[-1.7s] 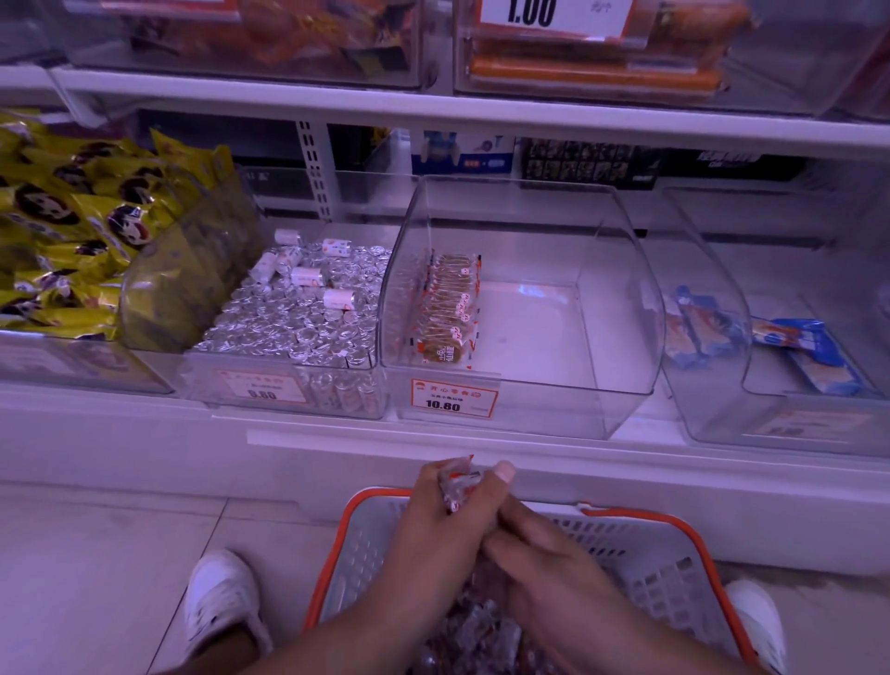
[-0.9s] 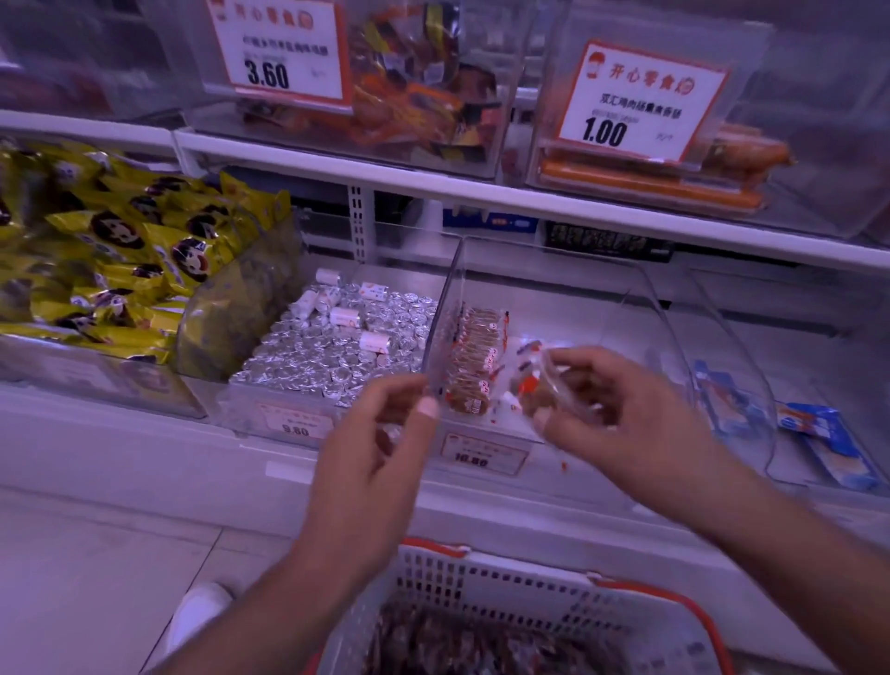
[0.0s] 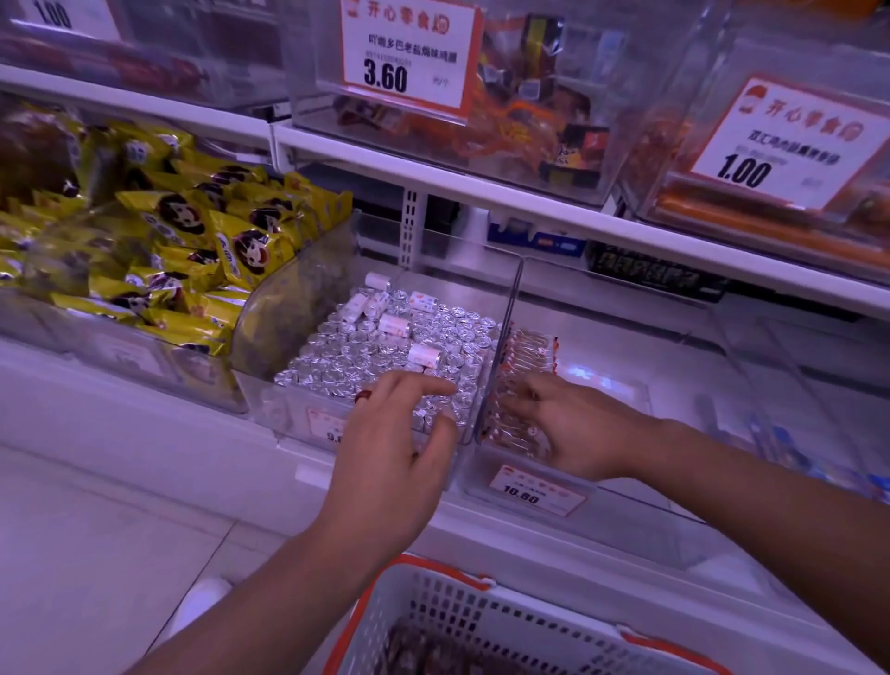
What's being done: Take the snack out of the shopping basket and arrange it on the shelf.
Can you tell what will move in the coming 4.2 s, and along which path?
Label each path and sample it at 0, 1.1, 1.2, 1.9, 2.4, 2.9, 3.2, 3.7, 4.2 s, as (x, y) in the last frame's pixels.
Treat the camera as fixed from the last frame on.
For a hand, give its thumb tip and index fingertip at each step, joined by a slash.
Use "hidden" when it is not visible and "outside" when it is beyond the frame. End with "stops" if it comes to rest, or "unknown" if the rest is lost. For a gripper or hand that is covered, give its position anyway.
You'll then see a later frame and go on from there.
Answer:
left hand: (446, 408)/(455, 388) (458, 433)/(477, 413) (460, 435)/(477, 414) (460, 432)/(479, 406) (544, 666)/(563, 657) outside outside outside outside
right hand: (524, 452)/(507, 405) (514, 443)/(502, 381) (513, 443)/(501, 382) (522, 457)/(514, 367) outside outside outside outside outside

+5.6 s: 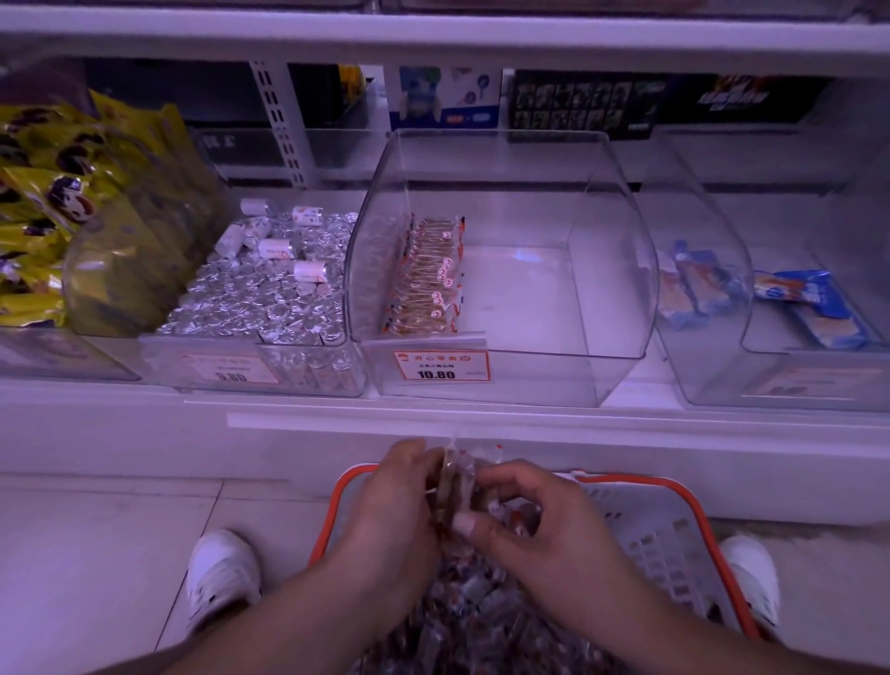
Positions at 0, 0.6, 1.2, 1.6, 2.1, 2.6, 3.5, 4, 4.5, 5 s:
small stack of clear-wrapped brown snacks: hidden hidden hidden hidden hidden hidden hidden (482, 438) (482, 433) (413, 327)
bunch of clear-wrapped brown snacks: (462, 490) (475, 494) (477, 506) (456, 492) (446, 484) (467, 483) (459, 485) (429, 427) (381, 400) (285, 283)
left hand: (437, 443)/(491, 464) (469, 438)/(492, 440) (477, 460)/(512, 473) (476, 465)/(472, 442) (463, 434)/(459, 421) (512, 477)/(520, 462) (481, 446)/(475, 451) (475, 448)/(438, 397) (412, 409)/(394, 368) (315, 282)/(304, 252)
right hand: (453, 518)/(465, 488) (489, 475)/(487, 433) (484, 495)/(468, 408) (498, 505)/(463, 388) (474, 515)/(476, 388) (494, 463)/(486, 403) (475, 467)/(419, 459) (496, 431)/(448, 427) (486, 451)/(475, 415) (426, 340)/(418, 329)

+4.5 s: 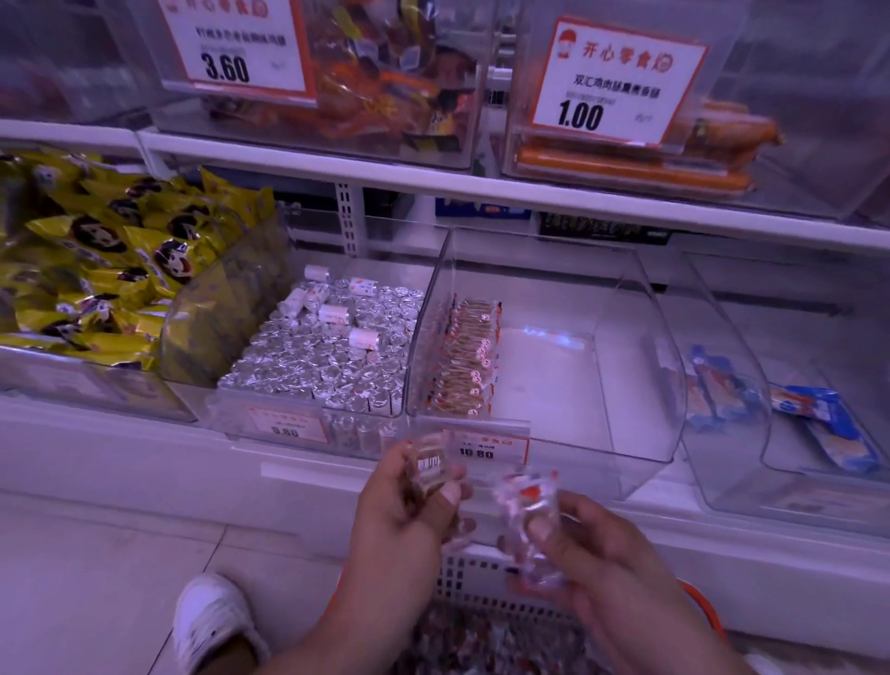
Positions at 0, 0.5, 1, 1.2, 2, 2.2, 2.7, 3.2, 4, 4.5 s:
small stack of clear-wrapped brown snacks: (530, 522) (461, 408) (453, 405) (446, 404) (453, 405) (453, 405) hidden hidden hidden hidden
bunch of clear-wrapped brown snacks: (432, 476) (362, 363) (362, 361) (363, 360) (361, 359) (367, 363) (389, 333) (556, 298) (520, 325) (518, 328)
left hand: (458, 487)/(449, 448) (385, 361)/(380, 334) (384, 362)/(379, 328) (384, 364)/(380, 330) (385, 358)/(380, 330) (388, 366)/(385, 334) (398, 335)/(410, 306) (427, 370)/(414, 328) (424, 384)/(425, 327) (421, 385)/(423, 327)
right hand: (532, 539)/(516, 500) (471, 420)/(462, 408) (476, 421)/(456, 414) (484, 414)/(462, 418) (477, 366)/(496, 375) (472, 372)/(462, 401) (434, 387)/(407, 321) (566, 303)/(558, 287) (528, 326)/(529, 310) (524, 327)/(528, 318)

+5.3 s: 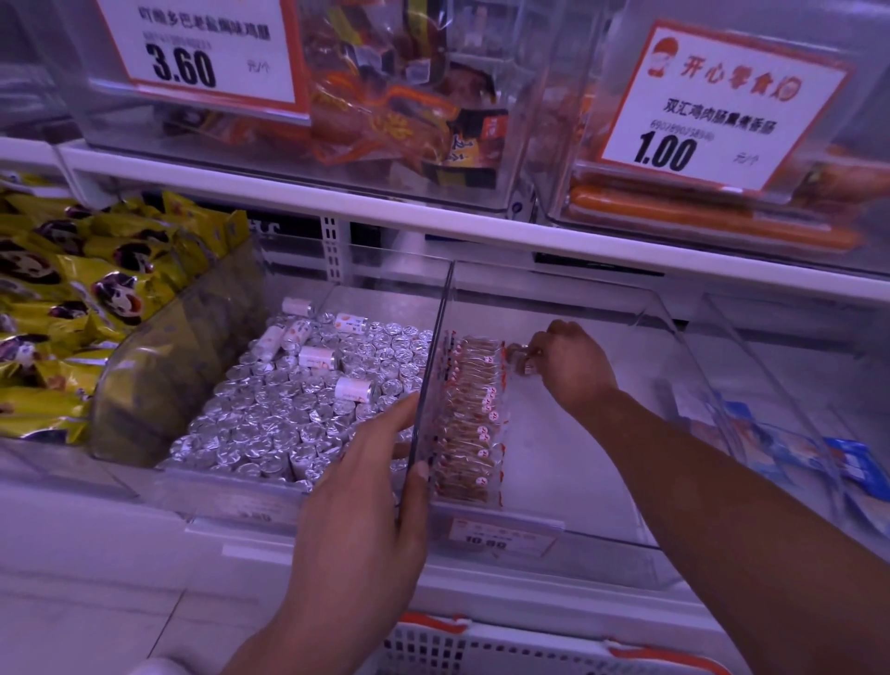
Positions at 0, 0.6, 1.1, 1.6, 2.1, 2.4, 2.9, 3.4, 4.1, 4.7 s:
left hand: (424, 467)/(431, 393) (427, 468)/(437, 393) (426, 468)/(434, 394) (423, 467)/(434, 389) (422, 467)/(429, 389) (423, 468)/(435, 389) (413, 477)/(417, 400) outside outside outside
right hand: (545, 358)/(537, 352) (540, 376)/(551, 367) (539, 388)/(543, 375) (535, 361)/(541, 351) (536, 360)/(544, 351) (535, 360)/(547, 340) (556, 339)/(552, 332) outside outside outside

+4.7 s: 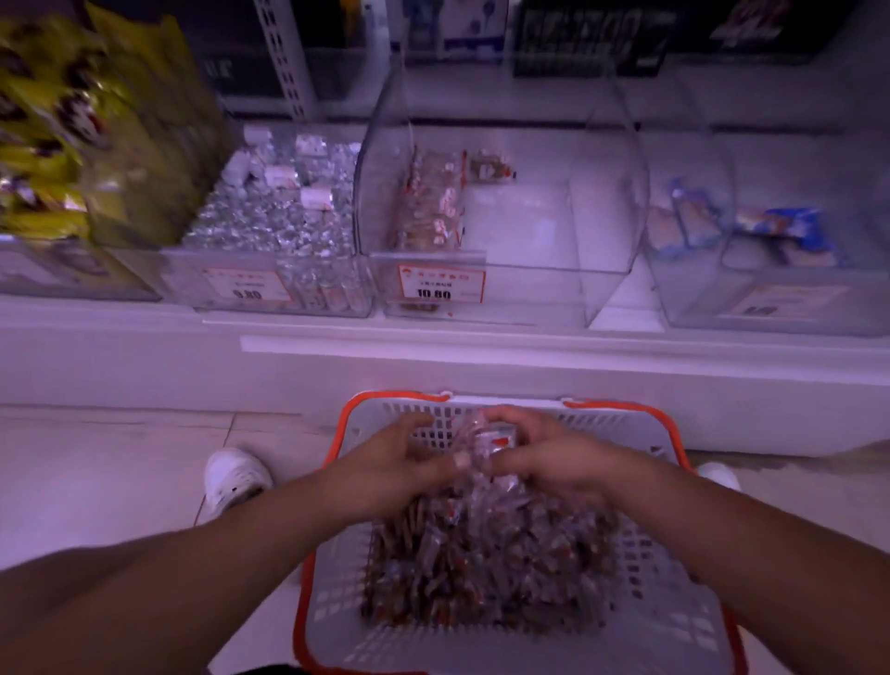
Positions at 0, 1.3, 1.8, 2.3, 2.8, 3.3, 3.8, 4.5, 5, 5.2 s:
bunch of clear-wrapped brown snacks: (483, 443) (488, 398) (486, 396) (487, 393) (501, 162) (481, 184) (482, 185) (482, 183) (488, 192) (488, 192)
left hand: (473, 455)/(456, 426) (483, 361)/(494, 351) (485, 353)/(497, 348) (487, 342)/(496, 330) (332, 188)/(326, 146) (347, 207)/(347, 183) (353, 210)/(355, 193) (352, 212)/(351, 192) (462, 489)/(471, 469) (429, 539)/(428, 505)
right hand: (489, 475)/(468, 432) (487, 377)/(467, 372) (509, 368)/(478, 376) (498, 371)/(439, 366) (476, 162)/(493, 133) (485, 197)/(481, 156) (482, 199)/(490, 155) (482, 202)/(490, 137) (545, 531)/(537, 521) (558, 575)/(567, 538)

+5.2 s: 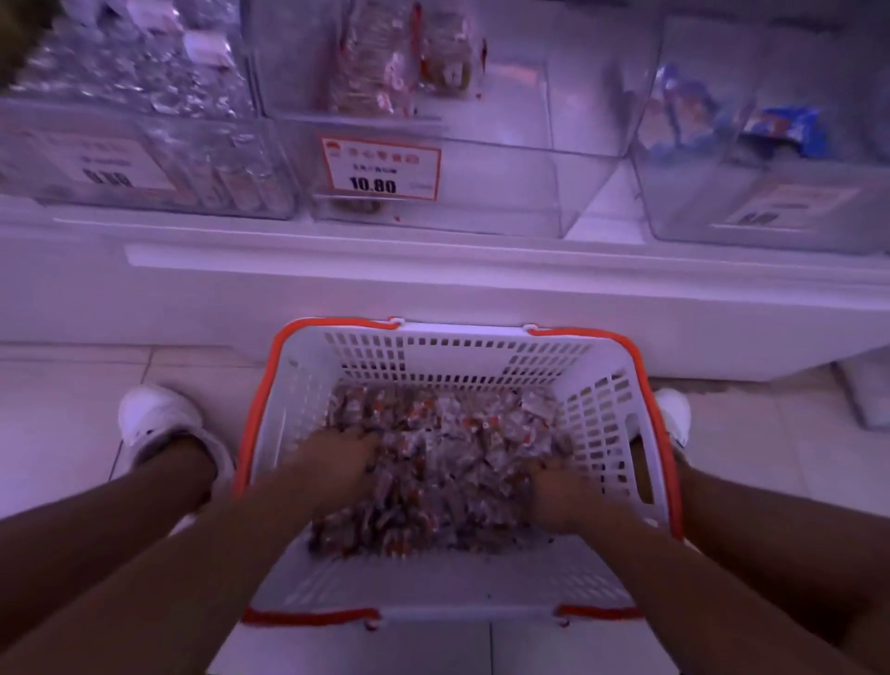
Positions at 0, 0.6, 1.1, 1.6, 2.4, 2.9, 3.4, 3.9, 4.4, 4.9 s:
bunch of clear-wrapped brown snacks: hidden hidden (455, 498) (458, 398) (430, 345) (421, 353) (450, 335) (429, 321) (410, 302) (423, 322)
left hand: (379, 474)/(378, 439) (436, 517)/(448, 498) (430, 482)/(431, 477) (404, 369)/(413, 373) (397, 311)/(402, 326) (424, 295)/(430, 312) (450, 303)/(460, 326) (417, 321)/(416, 313) (450, 310)/(425, 293) (449, 330)/(424, 301)
right hand: (513, 501)/(523, 465) (484, 545)/(478, 506) (478, 531)/(476, 505) (504, 403)/(477, 388) (463, 349)/(443, 317) (435, 370)/(417, 349) (461, 301)/(447, 271) (480, 303)/(460, 266) (438, 322)/(444, 323) (457, 323)/(427, 340)

